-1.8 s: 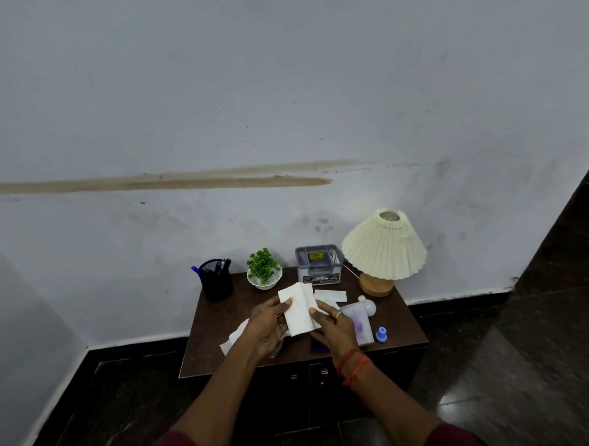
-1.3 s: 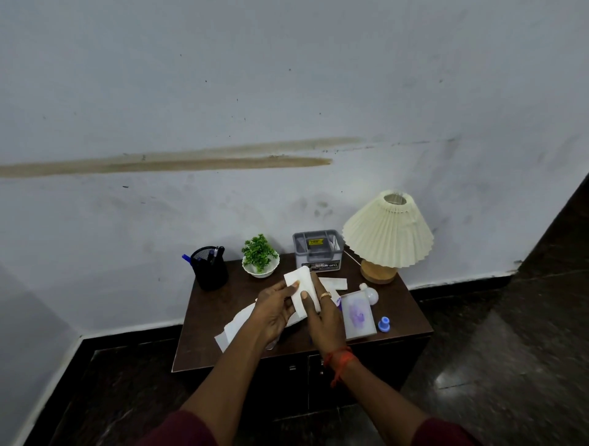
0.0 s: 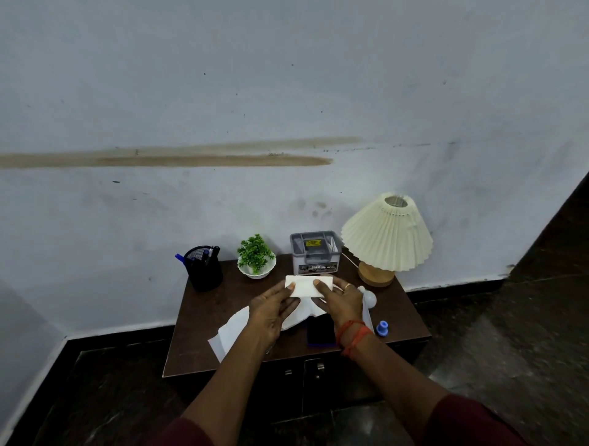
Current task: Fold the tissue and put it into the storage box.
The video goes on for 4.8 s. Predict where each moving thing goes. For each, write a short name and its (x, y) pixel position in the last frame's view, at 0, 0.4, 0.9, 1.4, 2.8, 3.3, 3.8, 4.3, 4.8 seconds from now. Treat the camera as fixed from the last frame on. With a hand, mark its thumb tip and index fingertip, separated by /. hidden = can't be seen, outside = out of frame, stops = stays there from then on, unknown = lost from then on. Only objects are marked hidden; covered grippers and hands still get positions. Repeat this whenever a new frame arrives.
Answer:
small white folded tissue: (308, 285) (309, 253) (317, 215) (310, 230) stops
long ink-stained white tissue: (290, 317) (290, 317) (290, 317) (290, 317) (290, 317) (290, 317) (290, 317) (290, 317) (273, 312)
left hand: (291, 292)/(290, 284) (285, 295)/(288, 291) (249, 287)/(264, 289) (243, 290)/(258, 291) (204, 331)/(221, 328) (223, 375)/(243, 368) (236, 375)/(255, 370) (234, 373)/(252, 367) (225, 374)/(244, 368)
right hand: (315, 285)/(320, 280) (316, 248)/(318, 239) (319, 214)/(307, 215) (311, 219)/(301, 225) (301, 312)/(298, 310) (297, 322)/(296, 323) (290, 324)/(292, 317) (292, 321)/(302, 311) (289, 318)/(290, 316)

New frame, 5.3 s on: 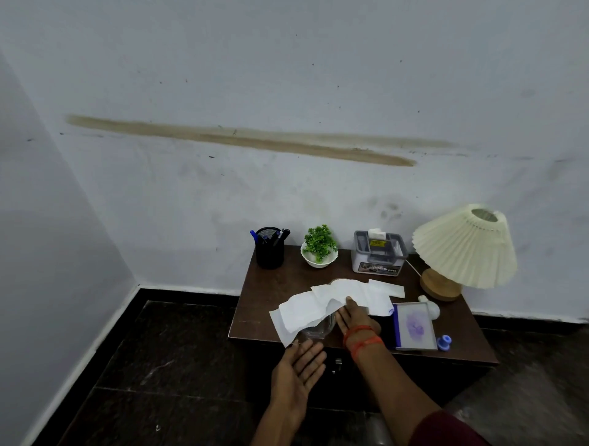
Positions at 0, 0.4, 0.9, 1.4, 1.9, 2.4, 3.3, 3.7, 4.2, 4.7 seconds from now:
long ink-stained white tissue: (329, 298) (328, 305) (321, 320) (301, 315) (291, 314) (284, 322) (335, 361) (334, 347) (313, 357) (339, 368)
left hand: (299, 346)/(316, 346) (325, 324)/(349, 329) (302, 322)/(312, 316) (292, 308)/(300, 302) (281, 310)/(291, 300) (248, 320)/(254, 303) (287, 336)/(303, 328) (327, 350)/(341, 343) (313, 347)/(339, 345) (313, 353)/(334, 346)
right hand: (346, 301)/(347, 303) (346, 301)/(344, 309) (348, 329)/(345, 328) (355, 336)/(340, 341) (320, 368)/(282, 376) (339, 314)/(315, 311) (393, 325)/(393, 310) (329, 347)/(329, 325) (330, 374)/(324, 316) (393, 369)/(360, 371)

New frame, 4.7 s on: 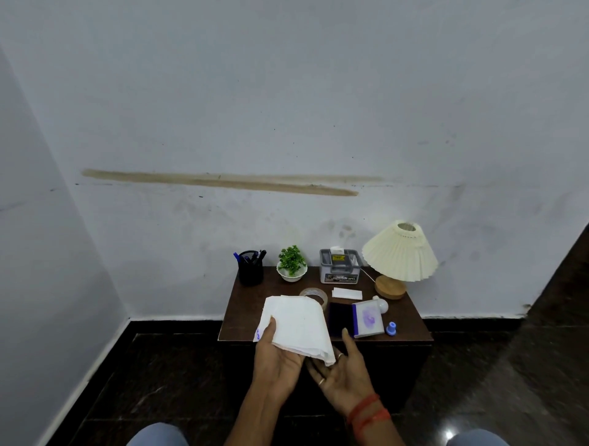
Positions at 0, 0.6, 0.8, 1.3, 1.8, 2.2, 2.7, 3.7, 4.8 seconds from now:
long ink-stained white tissue: (296, 326) (297, 332) (300, 331) (297, 333) (289, 337) (297, 339) (307, 340) (303, 350) (294, 336)
left hand: (279, 318)/(293, 312) (264, 317)/(285, 312) (265, 317)/(290, 312) (288, 326)/(304, 325) (284, 331)/(297, 333) (277, 333)/(288, 338) (284, 331)/(294, 334) (296, 353)/(288, 351) (290, 333)/(303, 341)
right hand: (337, 331)/(317, 339) (322, 331)/(326, 322) (323, 326)/(329, 319) (312, 318)/(316, 305) (291, 331)/(300, 305) (321, 326)/(321, 307) (343, 337)/(328, 336) (323, 338)/(320, 327) (291, 343)/(293, 330)

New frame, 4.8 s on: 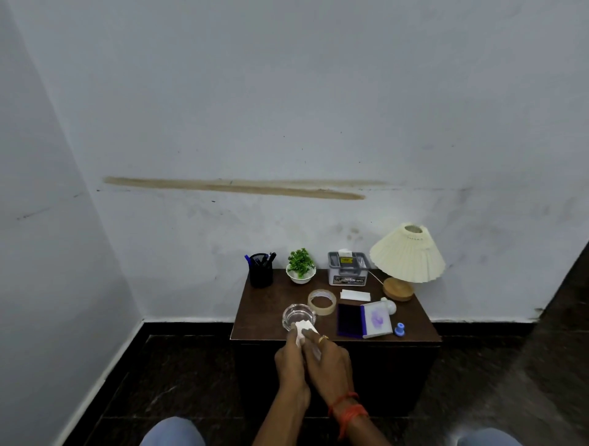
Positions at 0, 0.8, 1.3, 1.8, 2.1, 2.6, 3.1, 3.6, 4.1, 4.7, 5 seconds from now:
long ink-stained white tissue: (305, 332) (313, 331) (321, 330) (315, 331) (310, 330) (310, 326) (322, 302) (336, 274) (343, 252) stops
left hand: (301, 330)/(314, 337) (298, 323)/(306, 323) (312, 326)/(319, 324) (299, 320)/(318, 318) (291, 308)/(312, 312) (305, 317)/(316, 311) (315, 294)/(325, 285) (329, 269)/(331, 262) (331, 253)/(333, 251) (329, 246)/(339, 252) (329, 243)/(339, 253)
right hand: (302, 339)/(304, 327) (342, 322)/(337, 320) (320, 329)/(321, 322) (326, 339)/(314, 311) (323, 345)/(309, 314) (321, 327)/(321, 313) (322, 297)/(325, 291) (335, 271)/(339, 269) (349, 251)/(350, 249) (352, 249)/(352, 248) (353, 254)/(353, 252)

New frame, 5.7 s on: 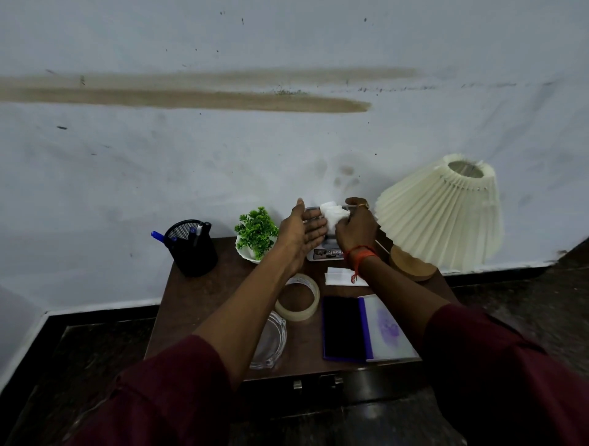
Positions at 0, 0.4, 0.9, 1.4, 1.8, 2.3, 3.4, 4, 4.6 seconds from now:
white paper slips: (345, 277) (345, 277) (345, 277) (345, 277) (352, 278) (353, 273) (331, 241) (321, 205) (319, 206)
left hand: (304, 201)/(325, 215) (297, 204)/(318, 218) (270, 241)/(295, 253) (295, 256)/(316, 270) (347, 263)/(353, 273) (357, 255)/(357, 280) (318, 235)/(322, 235) (315, 209)/(309, 206) (318, 216)/(312, 213)
right hand: (346, 220)/(347, 203) (340, 226)/(339, 205) (324, 270)/(321, 250) (356, 278)/(354, 273) (364, 274)/(360, 277) (357, 263)/(343, 268) (339, 240)/(336, 241) (328, 202)/(332, 196) (322, 199)/(320, 195)

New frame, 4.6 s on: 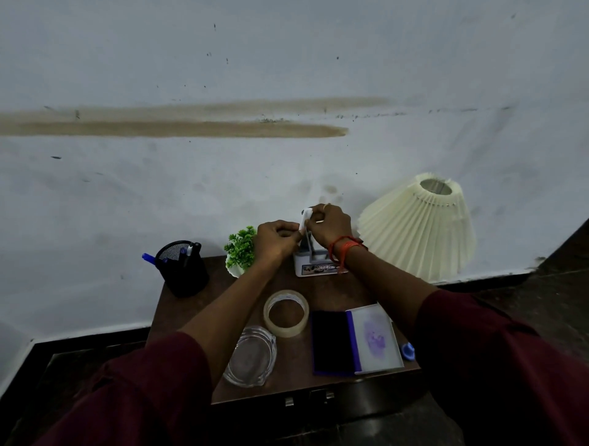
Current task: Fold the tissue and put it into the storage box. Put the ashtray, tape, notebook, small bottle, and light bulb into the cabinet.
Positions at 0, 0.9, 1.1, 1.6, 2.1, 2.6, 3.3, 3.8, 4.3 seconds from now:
white paper slips: (305, 223) (304, 229) (304, 232) (301, 238) stops
purple ink pad case: (354, 341) (354, 341) (354, 341) (354, 341) (354, 341) (354, 341) (355, 343) (336, 344) (336, 344)
left hand: (303, 233)/(298, 231) (290, 222)/(307, 227) (290, 222)/(306, 229) (282, 237)/(298, 242) (275, 326)/(296, 329) (314, 370)/(325, 364) (312, 368)/(314, 359) (295, 379)/(304, 371) (264, 422)/(277, 423)
right hand: (307, 217)/(306, 213) (312, 216)/(300, 210) (311, 219)/(300, 212) (314, 240)/(300, 235) (310, 318)/(305, 309) (388, 382)/(381, 376) (392, 369)/(393, 350) (365, 383)/(364, 372) (347, 411)/(341, 403)

